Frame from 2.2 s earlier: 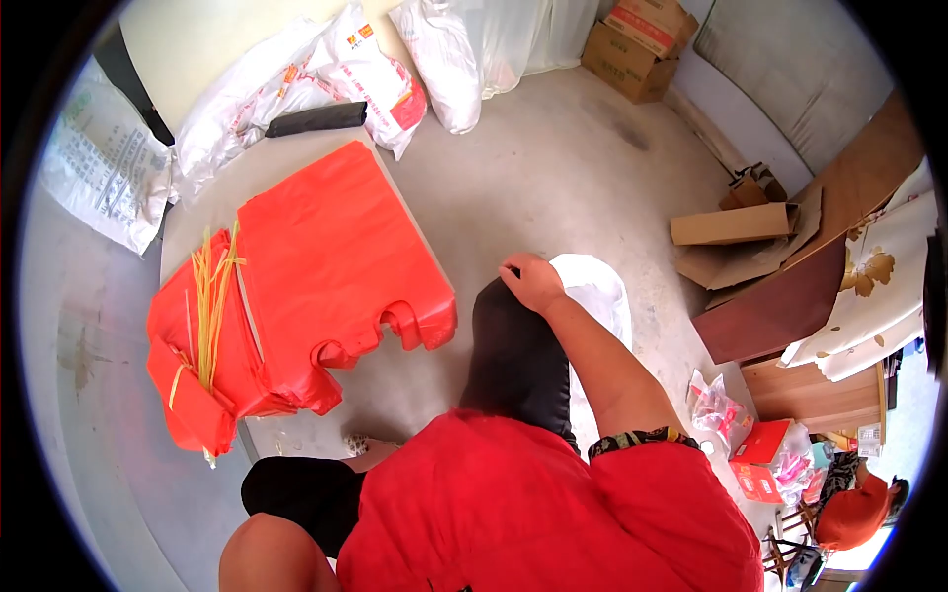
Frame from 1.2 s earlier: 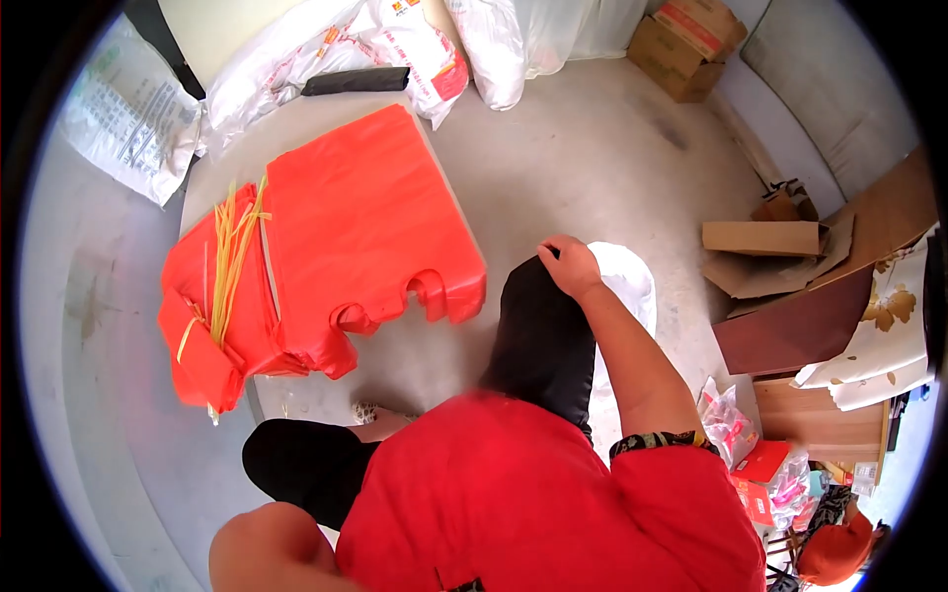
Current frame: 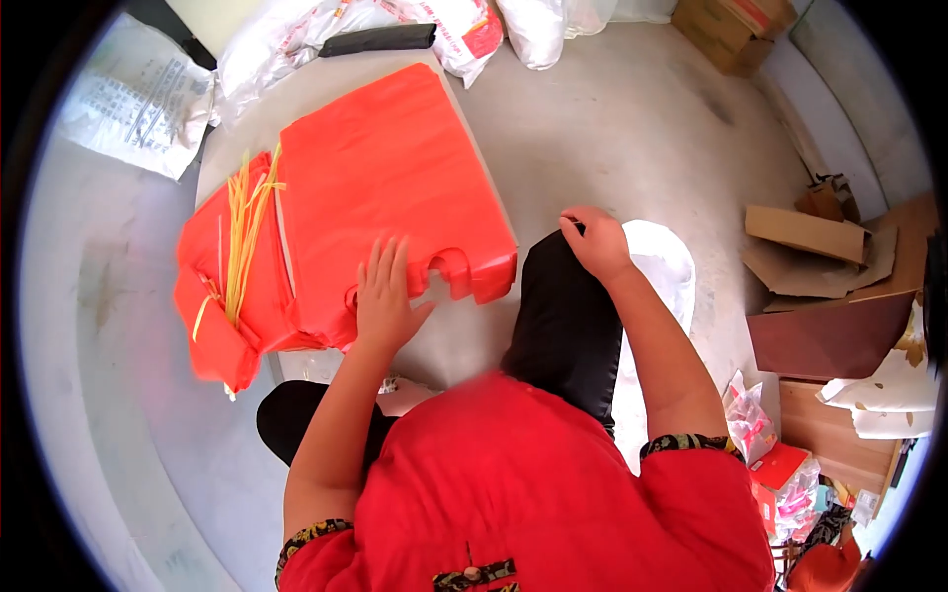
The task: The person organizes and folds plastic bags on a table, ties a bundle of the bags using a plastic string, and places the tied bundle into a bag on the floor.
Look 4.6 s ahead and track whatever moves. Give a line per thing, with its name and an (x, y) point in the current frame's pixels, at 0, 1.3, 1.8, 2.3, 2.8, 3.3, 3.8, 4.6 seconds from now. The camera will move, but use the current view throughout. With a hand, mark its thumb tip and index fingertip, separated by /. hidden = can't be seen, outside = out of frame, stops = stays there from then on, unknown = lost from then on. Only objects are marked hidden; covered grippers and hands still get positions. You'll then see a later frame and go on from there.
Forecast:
stack of red plastic bags: (391, 192) (365, 195) (365, 197) (357, 198) stops
left hand: (425, 299)/(404, 246) (372, 259)/(368, 262) (372, 259)/(368, 270) (370, 271)/(373, 261) (367, 244)/(368, 256) stops
right hand: (562, 221)/(563, 214) (417, 265)/(420, 248) (416, 294)/(418, 258) (406, 257)/(401, 251) (429, 271)/(427, 268) (415, 274)/(418, 260) (423, 256)/(416, 257) (415, 253)/(409, 261)

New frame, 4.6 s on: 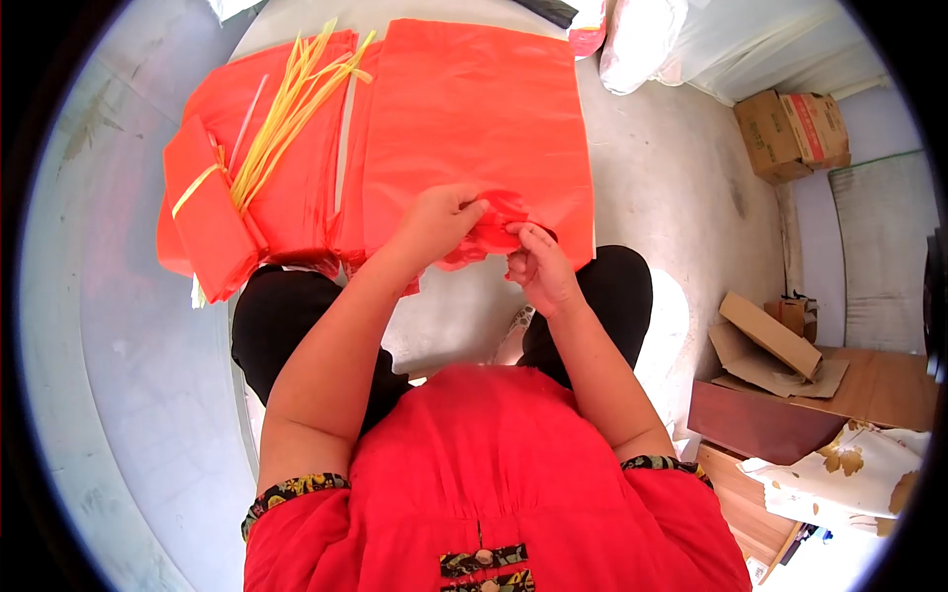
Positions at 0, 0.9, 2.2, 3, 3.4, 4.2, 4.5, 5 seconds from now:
left hand: (481, 204)/(475, 214) (476, 180)/(488, 164) (478, 190)/(482, 181) (380, 153)/(359, 139) (379, 145)/(366, 144) (396, 128)/(410, 128) (407, 137)/(419, 136) (391, 203)/(410, 210)
right hand: (523, 228)/(510, 233) (514, 244)/(508, 234) (442, 289)/(440, 279) (511, 170)/(512, 160) (516, 172)/(520, 162) (531, 158)/(540, 145) (529, 158)/(537, 143) (514, 176)/(517, 166)

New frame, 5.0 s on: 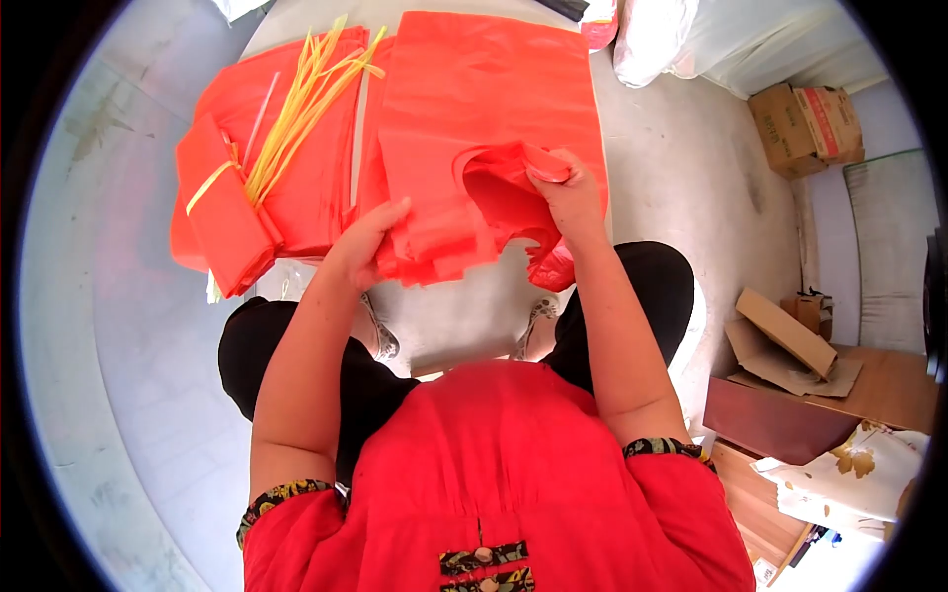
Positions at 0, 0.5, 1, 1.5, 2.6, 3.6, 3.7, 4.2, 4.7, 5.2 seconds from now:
stack of red plastic bags: (492, 127) (480, 133) (481, 130) (478, 130) (479, 130) (488, 132) (492, 133) (489, 138) (474, 142) (471, 140)
left hand: (407, 196)/(426, 203) (399, 238)/(410, 229) (401, 226)/(402, 216) (407, 234)/(403, 208) (403, 207)/(436, 214) (411, 234)/(421, 230) (388, 236)/(402, 231) (380, 250)/(397, 248) (357, 243)/(388, 243) (384, 265)/(379, 244)
right hand: (530, 169)/(533, 159) (528, 180)/(532, 168) (526, 175)/(531, 158) (526, 177)/(530, 160) (528, 176)/(531, 159) (515, 200)/(517, 189) (508, 212)/(512, 200) (475, 288)/(448, 250) (432, 206)/(427, 203) (450, 186)/(438, 184)

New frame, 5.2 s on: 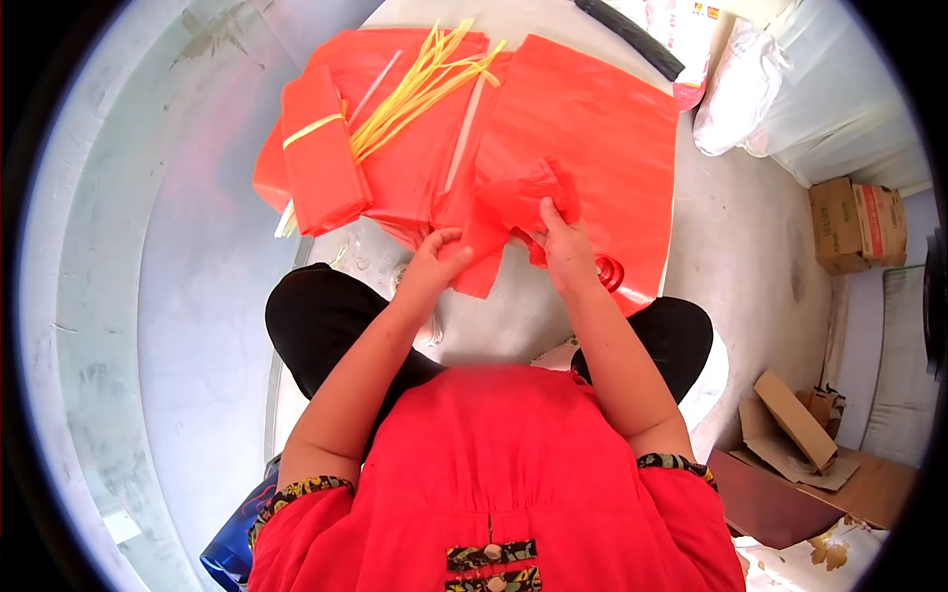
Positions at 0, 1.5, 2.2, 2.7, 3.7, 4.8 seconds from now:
stack of red plastic bags: (572, 163) (574, 170) (586, 162) (592, 161) (597, 155) (599, 146)
left hand: (467, 248)/(463, 231) (453, 257)/(473, 257) (480, 247)/(482, 218) (502, 186)/(509, 174) (520, 143)/(521, 146) (560, 159)/(555, 160)
right hand: (547, 196)/(533, 193) (480, 292)/(469, 253) (496, 257)/(485, 232) (585, 270)/(594, 226) (595, 239)/(598, 217) (579, 255)/(566, 227)

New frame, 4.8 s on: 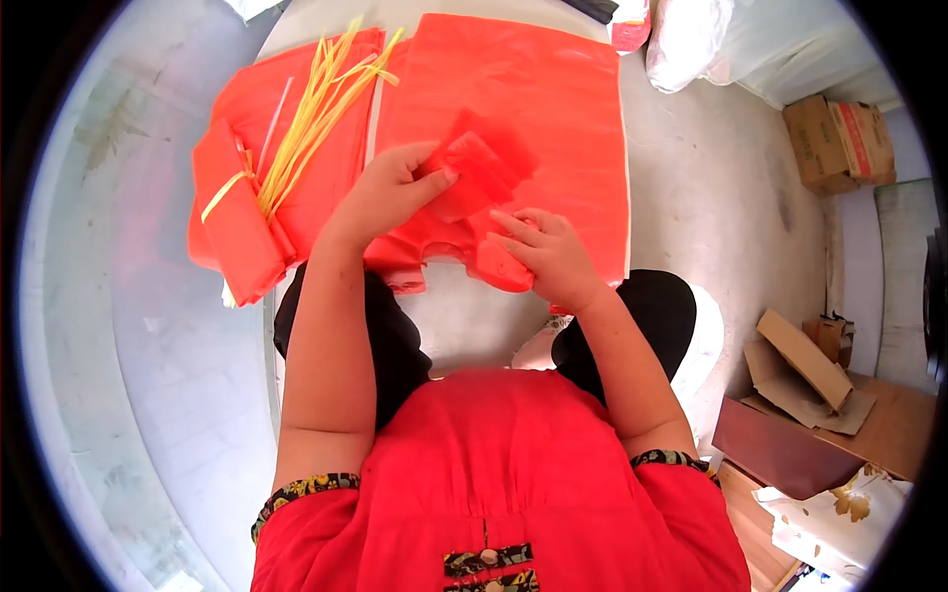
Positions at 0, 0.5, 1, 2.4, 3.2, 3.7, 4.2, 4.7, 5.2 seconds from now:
stack of red plastic bags: (511, 133) (518, 137) (508, 141) (510, 147) (513, 145) (516, 144) (516, 148) (512, 161) (508, 163)
left hand: (457, 170)/(455, 169) (485, 153)/(491, 129) (464, 254)/(476, 240) (468, 244)/(478, 234) (471, 221)/(471, 219) (439, 143)/(426, 121) (419, 121)/(416, 135) (383, 233)/(363, 191) (401, 314)/(392, 325)
right hand: (519, 258)/(495, 234) (521, 257)/(501, 226) (523, 229)/(522, 213) (526, 202)/(524, 199) (525, 254)/(526, 197) (512, 252)/(506, 216) (510, 258)/(498, 230) (515, 266)/(494, 244) (546, 265)/(539, 254)

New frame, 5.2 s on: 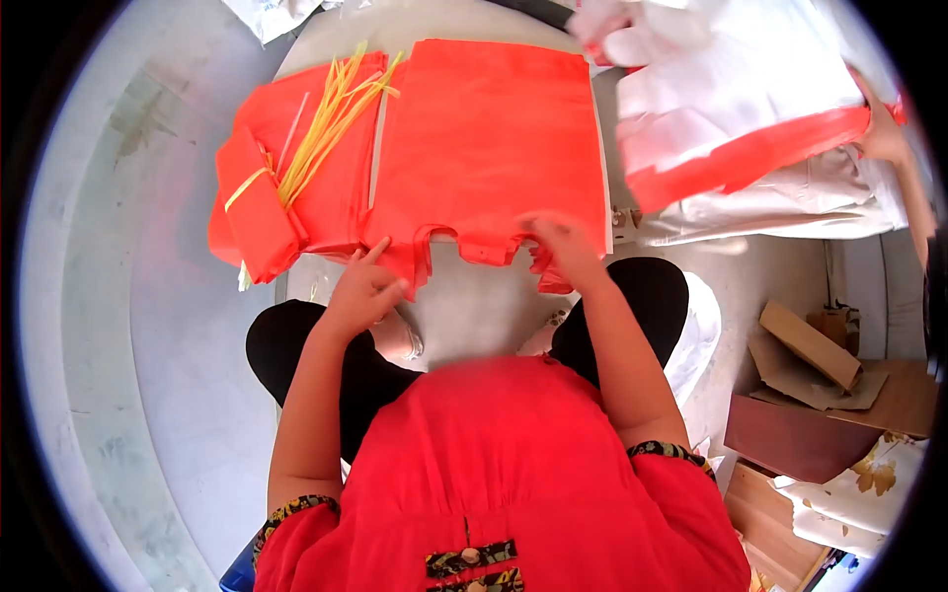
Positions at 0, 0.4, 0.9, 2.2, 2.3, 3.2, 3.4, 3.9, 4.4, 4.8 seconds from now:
stack of white and red plastic bags: (733, 96) (533, 158) (506, 155) (489, 138) (480, 139) (483, 131) (483, 130) (479, 130) (481, 136) (480, 125)
left hand: (400, 281)/(392, 294) (312, 148)/(366, 130) (371, 157)/(404, 169) (413, 162)/(388, 150) (412, 168)/(386, 153) (413, 150)/(383, 130) (409, 146)/(380, 127) (398, 160)/(380, 152) (397, 167)/(382, 151) (376, 146)/(375, 134)
right hand: (527, 232)/(522, 226) (598, 193)/(593, 181) (583, 179)/(578, 168) (577, 168)/(595, 144) (567, 162)/(583, 137) (571, 152)/(580, 136) (573, 150)/(580, 135) (582, 163)/(593, 138) (443, 237)/(450, 215) (441, 226)/(449, 196)

